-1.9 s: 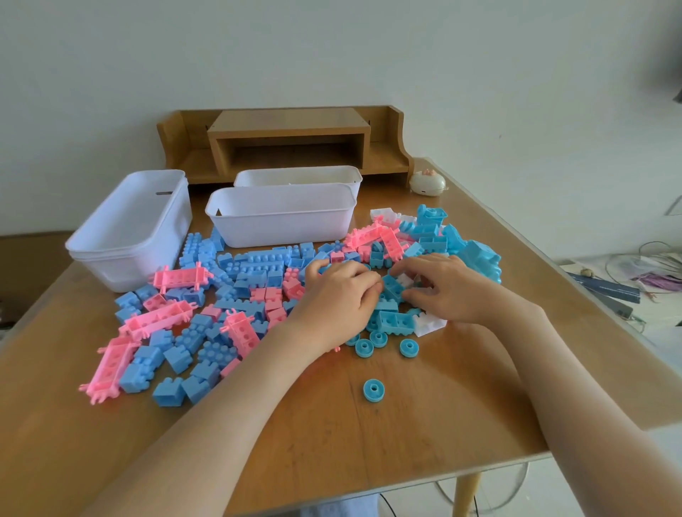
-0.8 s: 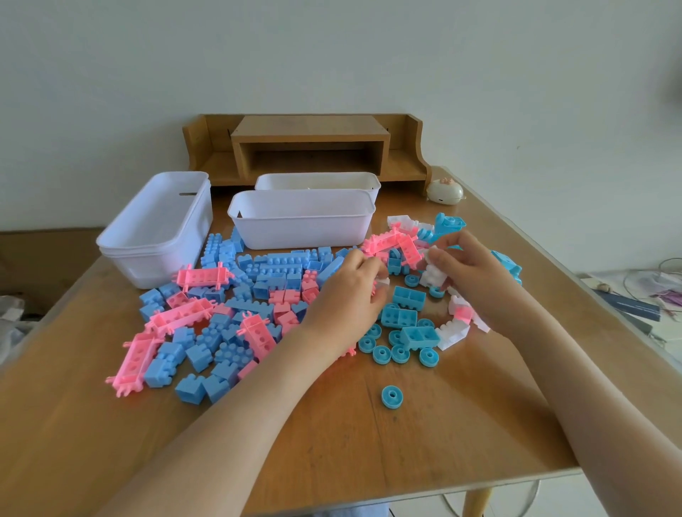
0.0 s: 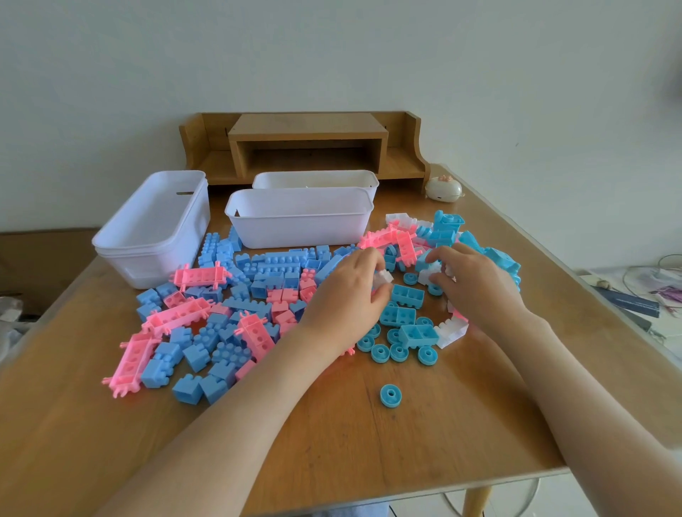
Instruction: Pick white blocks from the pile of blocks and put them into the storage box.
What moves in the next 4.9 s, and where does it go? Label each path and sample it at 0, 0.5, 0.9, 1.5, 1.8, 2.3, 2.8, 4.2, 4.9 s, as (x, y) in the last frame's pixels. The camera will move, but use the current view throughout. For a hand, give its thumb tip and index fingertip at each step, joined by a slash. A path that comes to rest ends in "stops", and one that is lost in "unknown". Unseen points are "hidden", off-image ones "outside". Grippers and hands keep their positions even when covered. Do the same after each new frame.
handful of white blocks: (448, 272) (439, 273) (435, 276) (424, 274) (427, 270) (419, 282) (386, 202) hidden hidden
handful of white blocks: (382, 279) (382, 271) (382, 280) (382, 280) (377, 272) (346, 242) (316, 213) hidden hidden
white building block: (451, 333) (451, 333) (451, 333) (451, 333) (451, 333) (451, 333) (451, 333) (451, 333) (425, 311)
left hand: (390, 278)/(383, 263) (392, 274)/(384, 250) (394, 281)/(387, 262) (394, 280)/(386, 274) (390, 270)/(381, 266) (385, 275)/(382, 261) (325, 208)/(319, 199) (356, 246)/(356, 236) (418, 312)/(410, 304)
right hand: (429, 269)/(428, 253) (418, 274)/(425, 265) (415, 274)/(415, 257) (410, 277)/(400, 258) (409, 270)/(408, 250) (403, 281)/(389, 269) (367, 207)/(366, 204) (418, 254)/(402, 248) (460, 297)/(460, 274)

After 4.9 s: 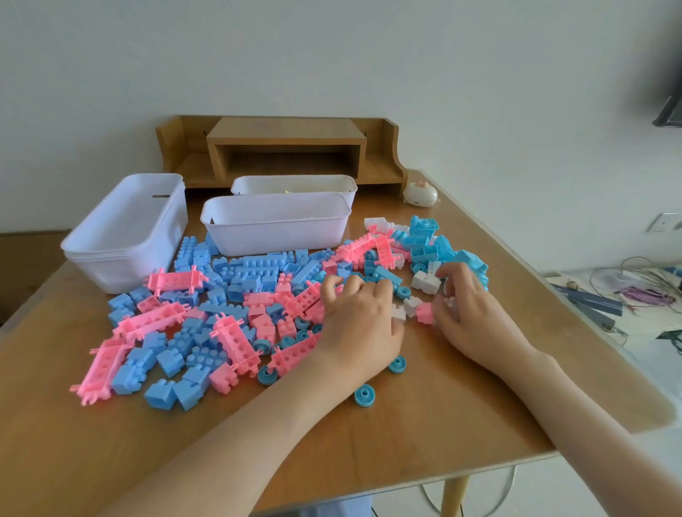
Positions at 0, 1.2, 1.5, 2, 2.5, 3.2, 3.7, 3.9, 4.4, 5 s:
left hand: (392, 313)/(385, 306) (381, 300)/(396, 280) (414, 310)/(400, 288) (393, 287)/(393, 284) (316, 212)/(314, 200) (270, 207)/(264, 191) (288, 201)/(281, 181) (357, 221)/(364, 202) (419, 281)/(419, 261) (413, 275)/(409, 255)
right hand: (433, 299)/(433, 276) (405, 312)/(397, 296) (407, 312)/(392, 299) (409, 301)/(409, 303) (364, 183)/(375, 189) (300, 203)/(296, 196) (410, 205)/(398, 207) (438, 212)/(426, 214) (425, 249)/(412, 251) (421, 259)/(397, 245)

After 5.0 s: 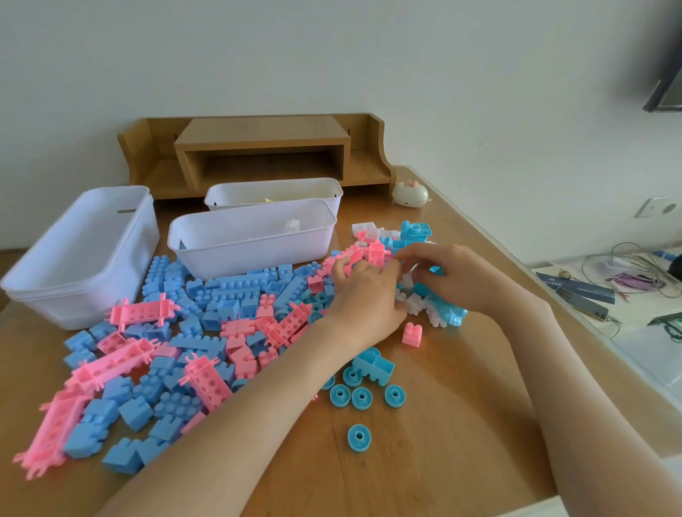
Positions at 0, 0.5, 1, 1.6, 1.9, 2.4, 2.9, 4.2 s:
handful of white blocks: (412, 302) (412, 302) (412, 302) (412, 302) (412, 302) (438, 284) (442, 271) (403, 289)
left hand: (407, 289)/(401, 266) (414, 290)/(401, 274) (416, 290)/(412, 268) (410, 291)/(412, 276) (413, 285)/(404, 273) (396, 275)/(390, 249) (400, 293)/(403, 269) (384, 287)/(378, 278)
right hand: (415, 271)/(388, 257) (428, 271)/(405, 255) (417, 266)/(410, 266) (424, 289)/(403, 276) (439, 256)/(409, 256) (419, 286)/(412, 283) (434, 269)/(418, 269) (393, 300)/(382, 287)

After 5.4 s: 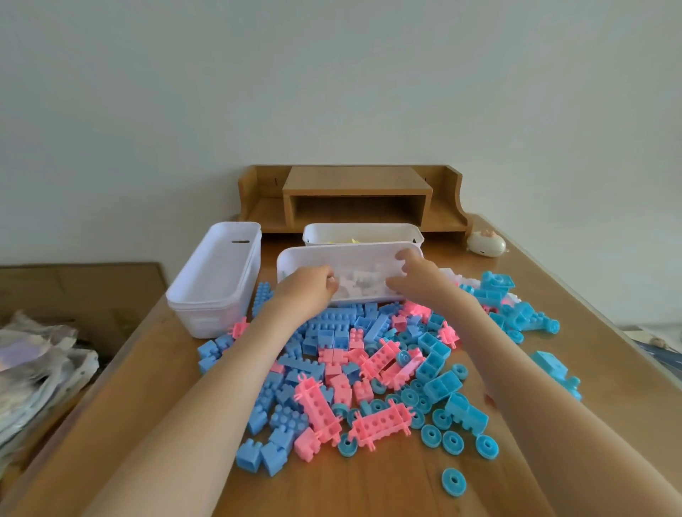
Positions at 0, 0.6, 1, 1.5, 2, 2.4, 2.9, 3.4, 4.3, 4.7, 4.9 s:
teal toy train body: (557, 373) (557, 373) (557, 373) (557, 373) (571, 389) (589, 379) (550, 406) stops
cluster of white blocks: hidden hidden (525, 381) (525, 381) (525, 381) (525, 381) (539, 394) (522, 393) (403, 290) hidden hidden
left hand: (335, 277)/(334, 278) (336, 282)/(339, 263) (353, 285)/(356, 265) (436, 312)/(436, 301) (502, 367)/(508, 351) (517, 365)/(509, 354) (521, 367)/(516, 352) (536, 403)/(504, 361) (421, 297)/(388, 286) (348, 253)/(334, 243) (346, 255)/(339, 240)
right hand: (387, 277)/(392, 253) (404, 286)/(391, 260) (443, 288)/(427, 260) (499, 338)/(494, 316) (539, 341)/(528, 315) (588, 331)/(566, 317) (534, 373)/(507, 360) (504, 357)/(497, 356) (418, 285)/(395, 273) (393, 254)/(384, 226) (434, 252)/(417, 216)

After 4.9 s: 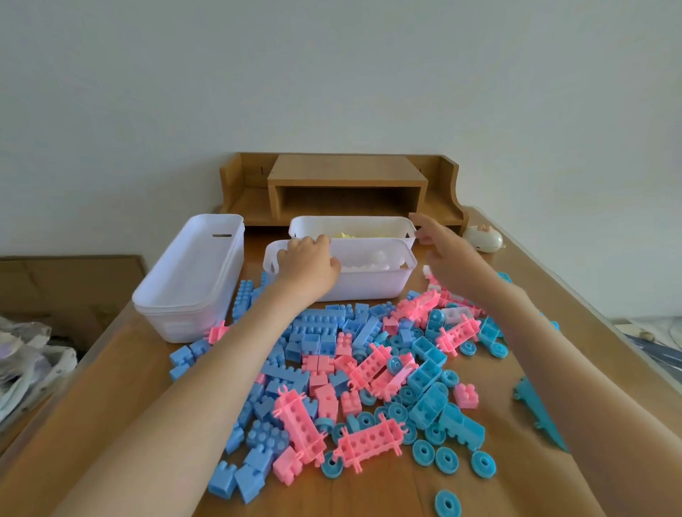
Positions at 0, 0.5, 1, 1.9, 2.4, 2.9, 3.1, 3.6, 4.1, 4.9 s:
handful of white blocks: hidden hidden hidden hidden (510, 311) (502, 322) (500, 322) (514, 313) (527, 307) (493, 300)
left hand: (334, 252)/(327, 235) (458, 283)/(470, 284) (461, 310)/(457, 311) (466, 292)/(459, 292) (455, 292)/(469, 269) (455, 298)/(472, 293) (456, 298)/(471, 297) (455, 301)/(474, 303) (451, 305)/(473, 311) (464, 299)/(477, 295)
right hand: (427, 249)/(410, 211) (528, 285)/(491, 269) (499, 308)/(491, 268) (523, 295)/(486, 261) (529, 300)/(503, 302) (520, 300)/(499, 317) (513, 297)/(511, 313) (486, 319)/(488, 312) (491, 303)/(491, 298) (492, 284)/(498, 286)

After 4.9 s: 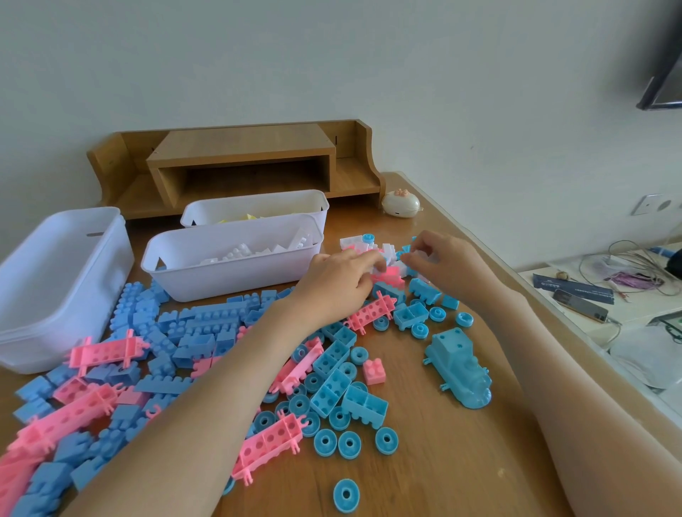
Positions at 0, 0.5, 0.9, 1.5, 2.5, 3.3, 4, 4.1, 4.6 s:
handful of white blocks: (403, 267) (407, 275) (407, 277) (403, 278) (403, 274) (397, 266) (400, 264) (400, 264) (403, 248)
left hand: (372, 270)/(387, 264) (362, 273)/(377, 240) (363, 271)/(380, 253) (382, 271)/(371, 264) (365, 267)/(379, 256) (367, 266)/(365, 246) (371, 266)/(378, 259) (373, 269)/(376, 265) (366, 262)/(375, 254)
right hand: (401, 250)/(408, 251) (394, 276)/(388, 264) (395, 276)/(393, 266) (395, 279)/(381, 269) (393, 277)/(371, 249) (385, 269)/(368, 251) (379, 268)/(381, 260) (378, 267)/(380, 261) (382, 250)/(385, 241)

